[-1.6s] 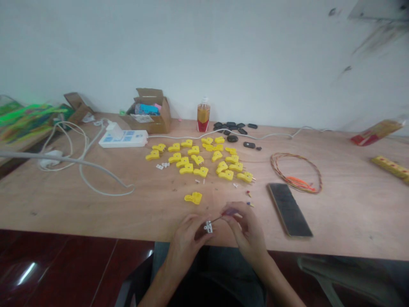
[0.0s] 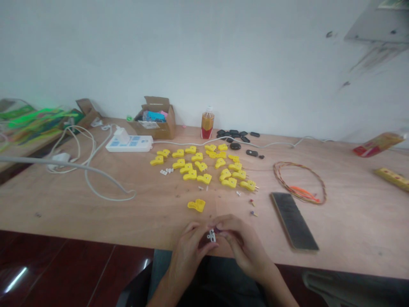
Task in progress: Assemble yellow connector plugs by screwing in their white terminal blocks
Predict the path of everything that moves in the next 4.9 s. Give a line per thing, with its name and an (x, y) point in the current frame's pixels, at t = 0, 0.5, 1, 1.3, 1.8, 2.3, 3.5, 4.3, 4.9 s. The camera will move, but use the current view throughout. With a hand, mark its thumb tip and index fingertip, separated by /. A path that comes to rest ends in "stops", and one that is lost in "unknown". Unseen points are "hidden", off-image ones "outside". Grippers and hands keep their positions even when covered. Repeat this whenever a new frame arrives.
right hand: (223, 233)/(216, 229) (220, 229)/(215, 222) (223, 230)/(221, 225) (221, 231)/(218, 223) (220, 231)/(216, 220) (219, 229)/(220, 225) (221, 232)/(224, 229) (221, 231)/(221, 225) (221, 231)/(221, 230)

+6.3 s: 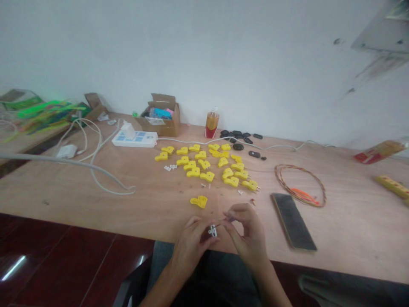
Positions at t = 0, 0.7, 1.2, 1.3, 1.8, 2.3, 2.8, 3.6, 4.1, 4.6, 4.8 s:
purple-handled screwdriver: (227, 219) (238, 209) (232, 212) (233, 213) (232, 223) (237, 226) (231, 227) (223, 228) (223, 223) (220, 226) (220, 227)
left hand: (214, 240)/(215, 223) (211, 234)/(209, 217) (213, 232)/(209, 217) (212, 229)/(208, 214) (207, 223)/(211, 225) (212, 234)/(211, 213) (211, 233)/(212, 215) (210, 231)/(210, 217) stops
right hand: (225, 221)/(227, 216) (238, 210)/(246, 208) (234, 213)/(240, 210) (236, 215)/(245, 212) (234, 226)/(243, 223) (242, 228)/(249, 225) (232, 229)/(237, 224) (224, 231)/(221, 227) (220, 226)/(224, 224) (220, 230)/(220, 227) (219, 231)/(223, 232)

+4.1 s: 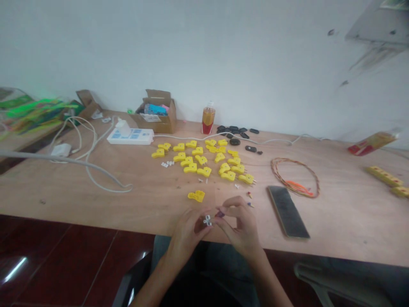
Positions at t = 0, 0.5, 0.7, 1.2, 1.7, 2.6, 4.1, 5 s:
right hand: (217, 218)/(220, 216) (217, 221)/(216, 218) (215, 223)/(219, 223) (216, 225)/(218, 220) (216, 222)/(219, 223) (214, 222)/(218, 220) (217, 220)/(219, 220) (223, 222)/(212, 211)

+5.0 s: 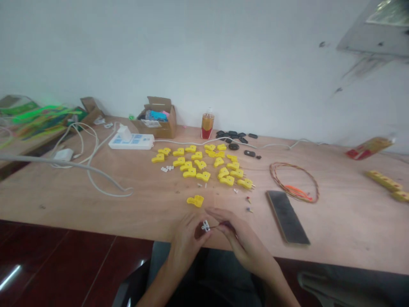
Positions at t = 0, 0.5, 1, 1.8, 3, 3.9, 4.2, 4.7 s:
purple-handled screwdriver: (222, 224) (275, 213) (278, 212) (231, 226) (247, 227) (248, 227) (249, 226) (246, 223)
white terminal block: (206, 226) (209, 222) (210, 222) (211, 223) (209, 225) (209, 223) (211, 217) (208, 223)
yellow plug housing: (196, 200) (196, 200) (196, 200) (196, 200) (196, 200) (196, 201) (200, 214) (202, 223)
left hand: (208, 229)/(209, 221) (209, 225)/(209, 215) (206, 226)/(206, 212) (209, 225)/(209, 218) (202, 222)/(208, 227) (188, 208)/(193, 193) (195, 215)/(202, 198) (201, 226)/(204, 208)
right hand: (221, 228)/(210, 216) (240, 192)/(237, 193) (247, 194)/(238, 190) (215, 219)/(214, 223) (212, 228)/(205, 223) (211, 227)/(206, 222) (215, 222)/(208, 216) (212, 229)/(203, 222)

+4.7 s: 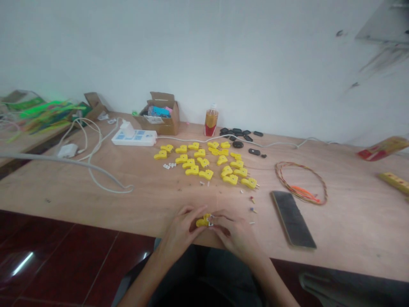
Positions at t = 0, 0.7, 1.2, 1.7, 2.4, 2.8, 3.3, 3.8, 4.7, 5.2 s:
purple-handled screwdriver: (249, 223) (252, 225) (245, 209) (238, 194) (272, 203) (268, 206) (245, 184) (274, 195) (239, 183) (235, 184)
small white cable clamp: (202, 183) (202, 183) (202, 184) (202, 185) (192, 201) (183, 202) (172, 203) (171, 204) (174, 203) (174, 204)
left hand: (202, 225)/(206, 207) (202, 226)/(206, 208) (196, 183)/(204, 185) (200, 182)/(202, 185) (184, 201)/(193, 200) (182, 205)/(190, 206) (170, 206)/(174, 203) (172, 207)/(172, 204) (175, 207)/(173, 203) (175, 208)/(174, 204)
right hand: (213, 228)/(205, 221) (214, 228)/(205, 222) (253, 215)/(246, 197) (236, 191)/(241, 195) (270, 203)/(278, 205) (266, 207)/(274, 209) (237, 184)/(237, 184) (277, 193)/(283, 195) (234, 183)/(236, 181) (230, 184)/(230, 183)

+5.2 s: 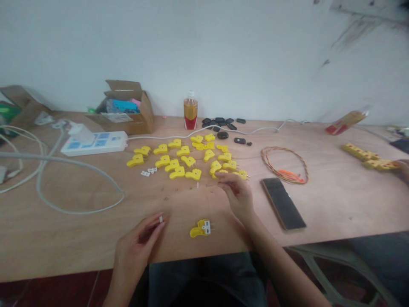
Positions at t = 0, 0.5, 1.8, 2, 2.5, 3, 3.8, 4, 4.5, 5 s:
purple-handled screwdriver: (227, 183) (234, 182) (255, 221) (254, 221) stops
small white cable clamp: (161, 219) (162, 220) (217, 225) (216, 225) (216, 227) (216, 227) (217, 229) stops
left hand: (163, 223)/(161, 217) (162, 224)/(162, 217) (219, 231)/(217, 221) (219, 231)/(217, 222) (219, 233)/(216, 222) (221, 235)/(217, 223) (223, 236)/(218, 225) stops
right hand: (221, 183)/(221, 183) (230, 181)/(231, 181) (268, 217)/(274, 220) (266, 217)/(271, 219) (265, 217)/(270, 219) (265, 216)/(270, 219) (260, 218)/(269, 220) (261, 218)/(269, 220) (262, 218)/(269, 221) (258, 220)/(267, 223)

